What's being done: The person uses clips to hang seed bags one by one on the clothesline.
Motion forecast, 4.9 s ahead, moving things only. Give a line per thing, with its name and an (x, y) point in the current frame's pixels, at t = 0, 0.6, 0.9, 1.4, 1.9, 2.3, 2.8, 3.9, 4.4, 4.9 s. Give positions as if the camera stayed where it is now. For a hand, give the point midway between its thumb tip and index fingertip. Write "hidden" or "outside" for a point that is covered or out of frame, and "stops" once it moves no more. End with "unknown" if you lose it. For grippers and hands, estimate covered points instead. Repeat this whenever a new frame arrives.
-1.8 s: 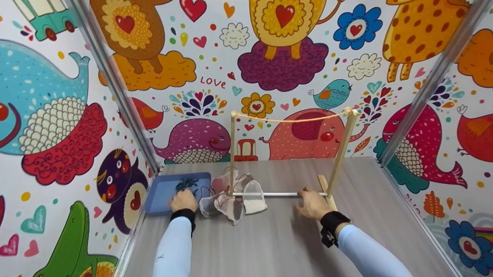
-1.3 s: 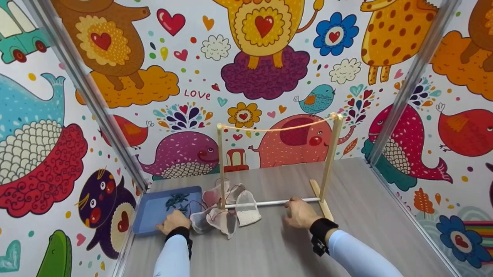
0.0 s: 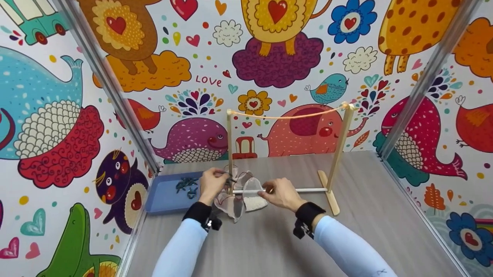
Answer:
mesh bag of dark gray seeds: (208, 205) (208, 205) (208, 205) (208, 205) (208, 195) (220, 178) (239, 159) (239, 137) (242, 152) (251, 149)
dark green clip: (230, 179) (246, 182) (257, 180) (271, 185) (280, 183) (275, 165) (257, 117) (245, 120) (247, 135) (247, 135)
left hand: (225, 177) (239, 180) (213, 184) (199, 205) (204, 194) (213, 171) (235, 142) (237, 121) (234, 133) (208, 148)
right hand: (260, 195) (251, 191) (262, 189) (280, 196) (287, 193) (283, 174) (271, 129) (254, 126) (267, 142) (287, 156)

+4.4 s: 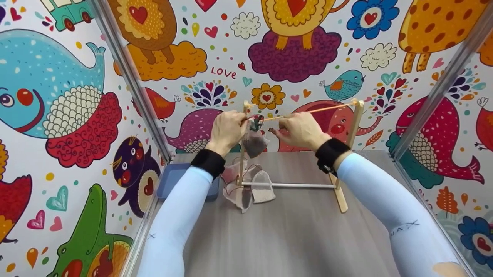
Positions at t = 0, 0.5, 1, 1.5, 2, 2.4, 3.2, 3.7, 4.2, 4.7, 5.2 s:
mesh bag of dark gray seeds: (254, 143) (264, 141) stops
dark green clip: hidden hidden hidden hidden hidden hidden (203, 177) (252, 178) (268, 182) (284, 182) (290, 181)
left hand: (247, 124) (221, 139) (200, 180) (208, 190) (210, 192) (209, 195) (209, 181) (250, 176) (261, 180) (228, 188) (232, 193)
right hand: (280, 135) (298, 150) (304, 167) (302, 179) (299, 185) (296, 187) (289, 189) (267, 183) (270, 187) (290, 190) (300, 190)

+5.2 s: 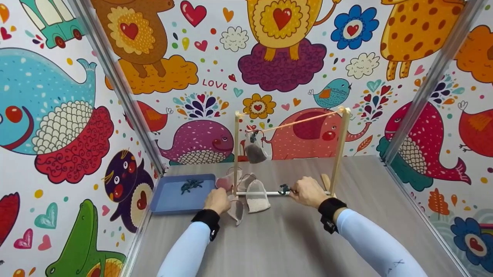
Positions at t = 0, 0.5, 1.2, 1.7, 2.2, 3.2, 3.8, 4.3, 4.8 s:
mesh seed bag with red drawstring: (235, 209) (253, 186) (270, 161) (274, 156) stops
dark green clip: (284, 189) (283, 165) (278, 136) (275, 139) stops
left hand: (227, 204) (249, 182) (263, 154) (270, 142) (271, 147) (192, 187) unknown
right hand: (294, 197) (290, 174) (288, 140) (285, 143) (280, 143) (301, 179) (300, 195) (297, 202) (290, 205)

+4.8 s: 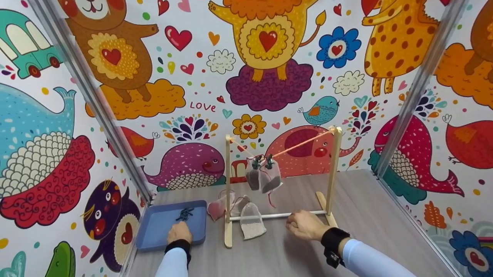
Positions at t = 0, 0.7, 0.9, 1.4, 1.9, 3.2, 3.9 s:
mesh bag of white seeds: (252, 222) (252, 222) (252, 222) (252, 222) (254, 224) (237, 191) (239, 171)
dark green clip: hidden (190, 225) (202, 222) (256, 223) (271, 223) (256, 159) (248, 159)
left hand: (187, 235) (195, 227) (205, 224) (253, 227) (253, 219) (235, 198) (239, 164)
right hand: (287, 229) (281, 231) (275, 231) (262, 233) (279, 233) (264, 172) (256, 163)

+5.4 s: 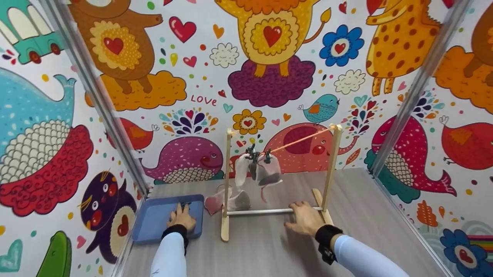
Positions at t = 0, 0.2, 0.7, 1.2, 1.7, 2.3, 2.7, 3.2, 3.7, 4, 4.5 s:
mesh bag of pink seeds: (214, 204) (214, 204) (214, 204) (214, 204) (214, 204) (214, 204) (216, 202) (216, 208) (239, 206) (278, 178) (278, 167)
dark green clip: hidden hidden (189, 223) (210, 205) (251, 205) (280, 186) (292, 148) (287, 148) (288, 148) (289, 150) (295, 146)
right hand: (288, 218) (289, 222) (287, 229) (268, 221) (260, 217) (287, 193) (302, 155) (298, 154) (296, 152) (300, 149) (306, 146)

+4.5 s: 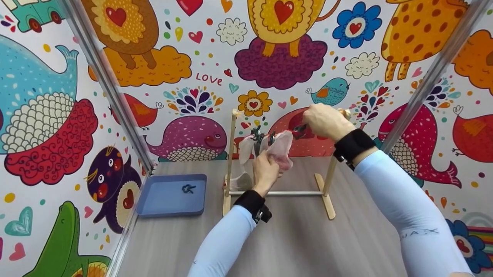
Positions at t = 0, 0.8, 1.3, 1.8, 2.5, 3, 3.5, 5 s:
mesh bag of green seeds: (242, 182) (242, 182) (242, 182) (242, 182) (242, 182) (242, 182) (243, 182) (297, 193)
dark green clip: (300, 130) (290, 133) stops
dark green clip: (189, 189) (189, 189) (189, 189) (188, 189) (210, 189) (263, 195) (284, 182) (309, 133)
left hand: (274, 161) (284, 159) (206, 191) (193, 200) (210, 193) (261, 195) (248, 195) (282, 183)
right hand: (311, 131) (299, 137) (301, 181) (289, 208) (278, 211) (268, 199) (290, 189) (322, 133)

